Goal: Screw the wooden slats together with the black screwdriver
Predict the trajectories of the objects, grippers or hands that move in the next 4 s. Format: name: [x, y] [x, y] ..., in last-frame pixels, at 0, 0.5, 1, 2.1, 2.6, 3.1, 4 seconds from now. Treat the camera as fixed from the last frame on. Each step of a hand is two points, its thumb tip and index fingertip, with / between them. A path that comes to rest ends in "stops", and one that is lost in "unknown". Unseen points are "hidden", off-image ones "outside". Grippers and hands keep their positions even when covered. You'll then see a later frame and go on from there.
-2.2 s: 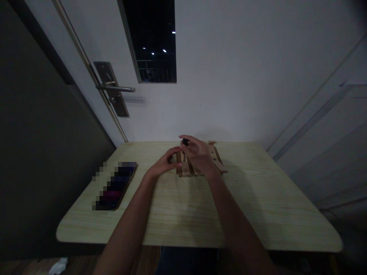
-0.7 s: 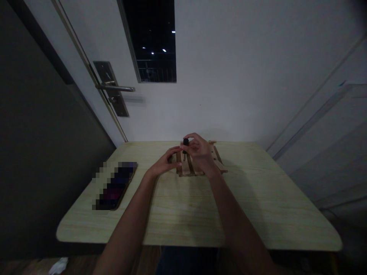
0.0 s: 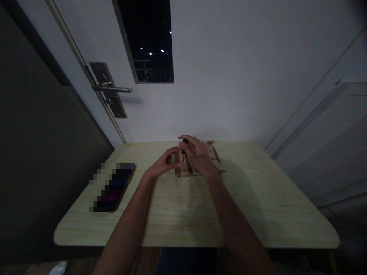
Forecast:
left hand: [179, 166]/[181, 150] [179, 166]/[181, 151] [179, 166]/[181, 150] [179, 166]/[181, 151] [183, 159]/[182, 153] [185, 158]/[183, 157] [181, 158]/[181, 151]

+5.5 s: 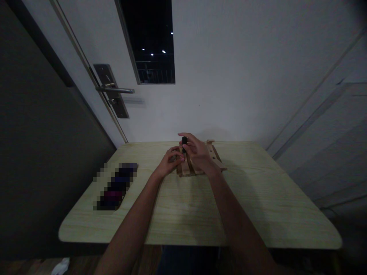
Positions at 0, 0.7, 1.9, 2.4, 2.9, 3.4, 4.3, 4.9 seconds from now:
black screwdriver: [185, 144] [186, 145] [192, 145] stops
wooden slat assembly: [196, 160] [196, 160] [190, 153] stops
left hand: [184, 159]/[184, 158] [182, 166]/[181, 147] [181, 162]/[171, 160] [185, 164]/[176, 158] [182, 161]/[178, 154] stops
right hand: [183, 146]/[179, 136] [183, 147]/[178, 135] [189, 147]/[187, 139] [190, 148]/[190, 139] [194, 146]/[192, 135] [194, 147]/[193, 136] [195, 147]/[195, 134] [193, 148]/[192, 137]

